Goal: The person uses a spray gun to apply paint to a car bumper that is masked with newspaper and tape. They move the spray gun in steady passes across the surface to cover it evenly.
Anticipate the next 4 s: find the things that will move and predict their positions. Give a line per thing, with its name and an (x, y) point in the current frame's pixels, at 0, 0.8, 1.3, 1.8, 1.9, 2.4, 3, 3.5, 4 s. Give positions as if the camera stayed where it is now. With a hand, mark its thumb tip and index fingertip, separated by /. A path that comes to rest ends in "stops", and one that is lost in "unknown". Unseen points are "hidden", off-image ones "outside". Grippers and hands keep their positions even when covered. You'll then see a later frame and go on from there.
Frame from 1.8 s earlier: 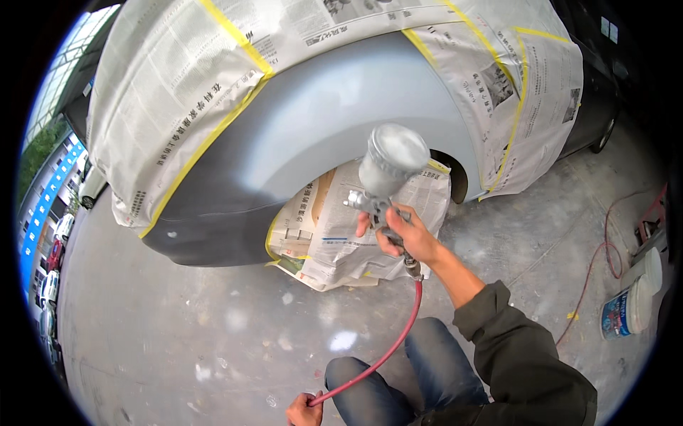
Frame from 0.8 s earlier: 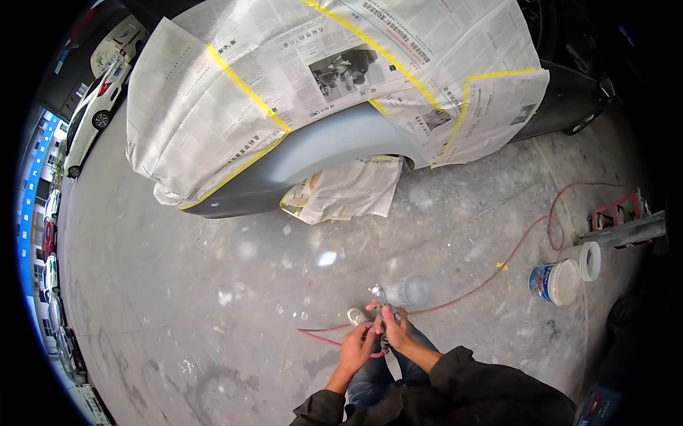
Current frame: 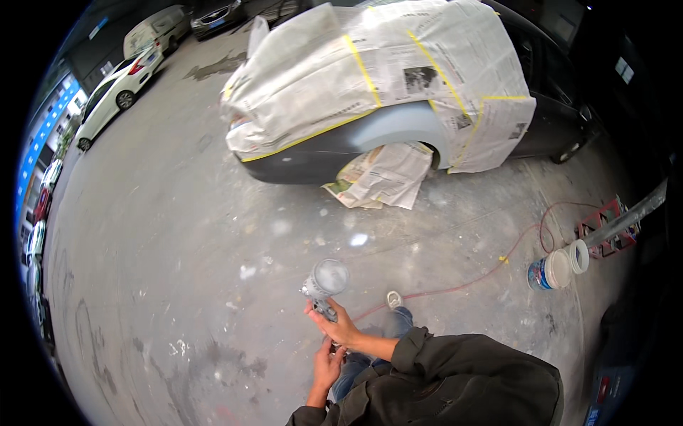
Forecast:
grey paint spray gun with cup: (321, 293) (299, 227) (326, 178) (309, 162) (314, 162) (323, 165) (334, 169) (306, 174) (301, 169)
red air hose: (368, 313) (258, 264) (291, 265) (304, 241) (305, 239) (313, 238) (312, 239) (309, 248) (307, 246)
left hand: (346, 348)/(341, 339) (279, 291)/(279, 278) (273, 268)/(270, 268) (282, 255)/(280, 255) (282, 255)/(280, 254) (284, 255)/(285, 252) (280, 256)/(280, 254) (277, 260)/(277, 257) (276, 260)/(276, 258)
right hand: (312, 311)/(308, 303) (293, 229)/(284, 232) (322, 180)/(315, 184) (308, 165)/(303, 170) (314, 166)/(308, 170) unknown

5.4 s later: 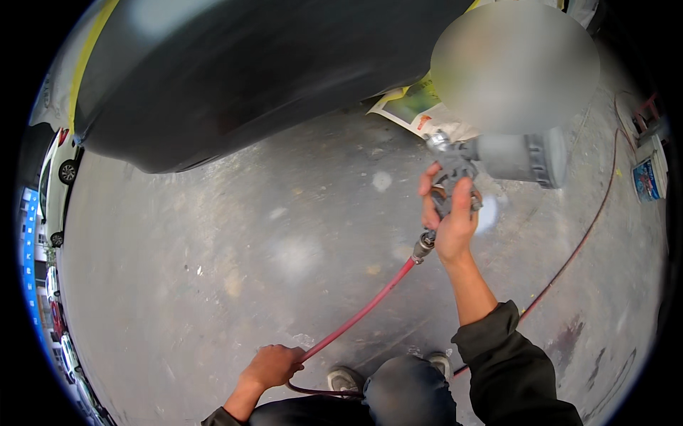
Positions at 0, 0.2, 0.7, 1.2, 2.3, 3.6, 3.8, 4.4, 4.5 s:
grey paint spray gun with cup: (470, 160) (388, 147) (410, 112) (489, 106) (458, 113) (390, 124) (452, 96) (460, 91) (440, 92)
red air hose: (361, 314) (355, 321) (361, 317) (364, 303) (373, 316) (370, 324) (375, 314) stops
left hand: (302, 367)/(299, 361) (298, 374)/(295, 369) (299, 373)/(297, 370) (301, 368)/(298, 360) (306, 376)/(304, 367) (303, 379)/(305, 372) (307, 377)/(308, 368) (313, 372)/(312, 362) (312, 372)/(312, 362)
right hand: (466, 177)/(430, 171) (389, 162)/(364, 175) (414, 125)/(391, 156) (491, 123)/(452, 134) (469, 126)/(430, 144) (398, 141)/(383, 175) (449, 114)/(425, 144) (459, 107)/(434, 144) (440, 108)/(419, 146)

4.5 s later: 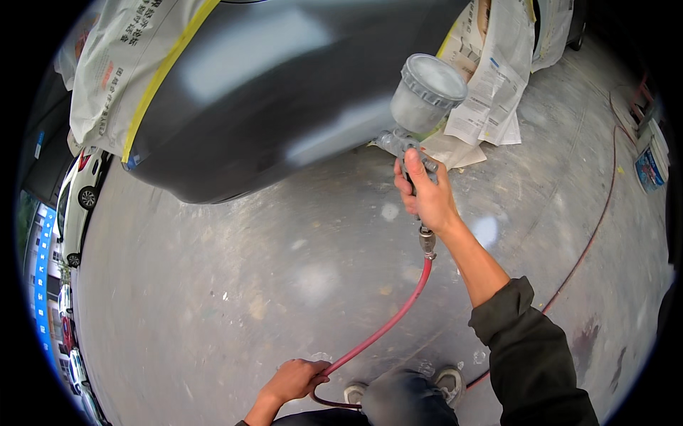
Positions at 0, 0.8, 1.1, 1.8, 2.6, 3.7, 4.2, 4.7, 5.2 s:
grey paint spray gun with cup: (412, 134) (417, 110) (476, 100) (373, 112) (466, 81) (330, 94) (446, 65) (495, 58) (419, 46)
red air hose: (390, 324) (399, 320) (402, 311) (390, 326) (408, 312) (383, 331) (413, 316) (425, 305) (410, 329)
left hand: (328, 379)/(328, 371) (333, 377)/(335, 367) (336, 373)/(337, 363) (328, 381)/(328, 374) (341, 378)/(340, 368) (317, 392)/(317, 382) (338, 379)/(336, 369) (351, 374)/(349, 364) (338, 394)/(338, 385)
right hand: (410, 147)/(403, 177) (414, 122)/(410, 158) (473, 110)/(456, 140) (373, 127)/(375, 168) (470, 90)/(451, 125) (335, 111)/(329, 160) (452, 73)/(432, 111) (498, 66)/(478, 98) (419, 54)/(416, 110)

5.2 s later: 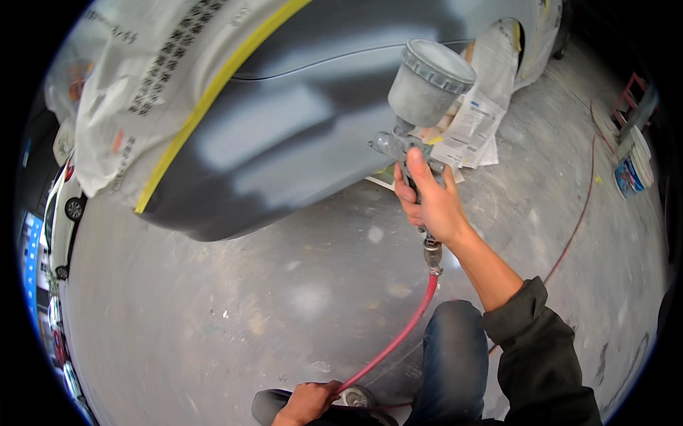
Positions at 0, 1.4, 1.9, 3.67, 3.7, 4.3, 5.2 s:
grey paint spray gun with cup: (412, 130) (481, 105) (376, 118) (423, 72) (411, 70) (389, 54) (509, 55)
red air hose: (398, 340) (412, 317) (401, 343) (412, 336) (409, 337) (404, 334) (455, 296)
left hand: (342, 396)/(341, 389) (359, 387)/(355, 381) (343, 397)/(341, 389) (353, 405)/(352, 393) (350, 405)/(349, 393) (351, 408)/(351, 396) (392, 389)/(389, 375)
right hand: (412, 145)/(405, 183) (480, 114)/(463, 143) (377, 135)/(378, 179) (430, 85)/(413, 134) (418, 83)/(403, 135) (402, 62)/(380, 121) (516, 63)/(493, 94)

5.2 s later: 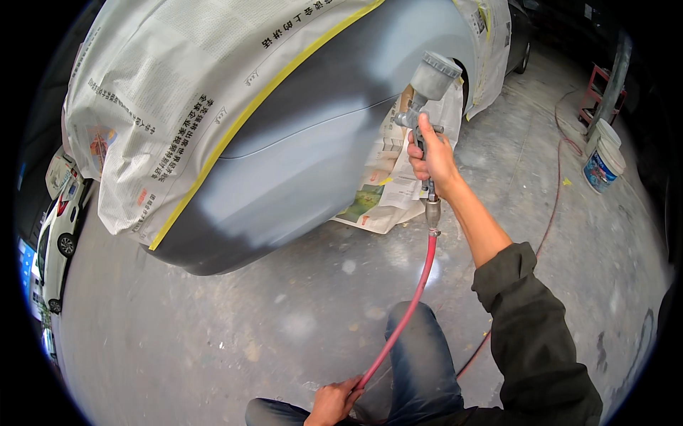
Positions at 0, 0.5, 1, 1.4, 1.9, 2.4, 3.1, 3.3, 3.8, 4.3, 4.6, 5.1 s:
grey paint spray gun with cup: (420, 106) (445, 103) (418, 123) (437, 120) (337, 135) (385, 111) (442, 85) (453, 86) (423, 84) (438, 77) (410, 94) (340, 125)
red air hose: (411, 309) (406, 301) (406, 321) (404, 312) (383, 327) (400, 312) (417, 293) (414, 288) (419, 293) (410, 287) (405, 299) (377, 322)
left hand: (365, 391)/(361, 380) (374, 382)/(369, 369) (368, 393)/(364, 381) (369, 390)/(364, 377) (353, 394)/(350, 382) (364, 387)/(361, 374) (380, 376)/(376, 360) (380, 374)/(377, 358) (384, 377)/(381, 360) (375, 371)/(371, 354) (368, 379)/(365, 363) (351, 393)/(347, 380)
right hand: (424, 113)/(411, 141) (444, 109)/(432, 133) (420, 131)/(408, 159) (436, 128)/(425, 153) (342, 147)/(339, 180) (387, 118)/(382, 151) (442, 92)/(431, 117) (451, 91)/(440, 114) (424, 92)/(416, 120) (436, 88)/(427, 115) (406, 102)/(400, 132) (339, 137)/(336, 166)

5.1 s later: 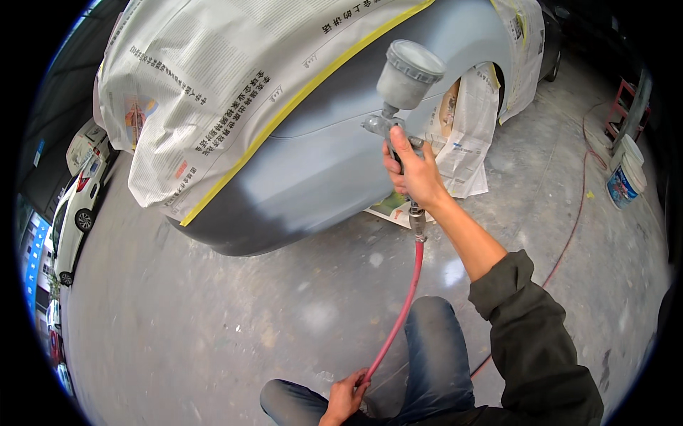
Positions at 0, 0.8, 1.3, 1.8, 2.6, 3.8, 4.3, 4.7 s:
grey paint spray gun with cup: (396, 115) (474, 157) (437, 219) (384, 230) (146, 251) (200, 261) (218, 274) (195, 263)
red air hose: (403, 314) (397, 322) (409, 338) (409, 338) outside (207, 319) stops
left hand: (370, 385)/(367, 371) (351, 378)/(350, 367) (360, 376)/(363, 366) (373, 383)/(376, 376) outside/(271, 425) (198, 339)/(201, 326) (200, 341)/(204, 329) (201, 341)/(206, 329)
right hand: (396, 125)/(387, 155) (480, 154)/(459, 161) (434, 235)/(423, 226) (377, 253)/(386, 243) (140, 258)/(160, 265) (193, 266)/(203, 270) (212, 278)/(225, 278) (188, 266)/(198, 274)

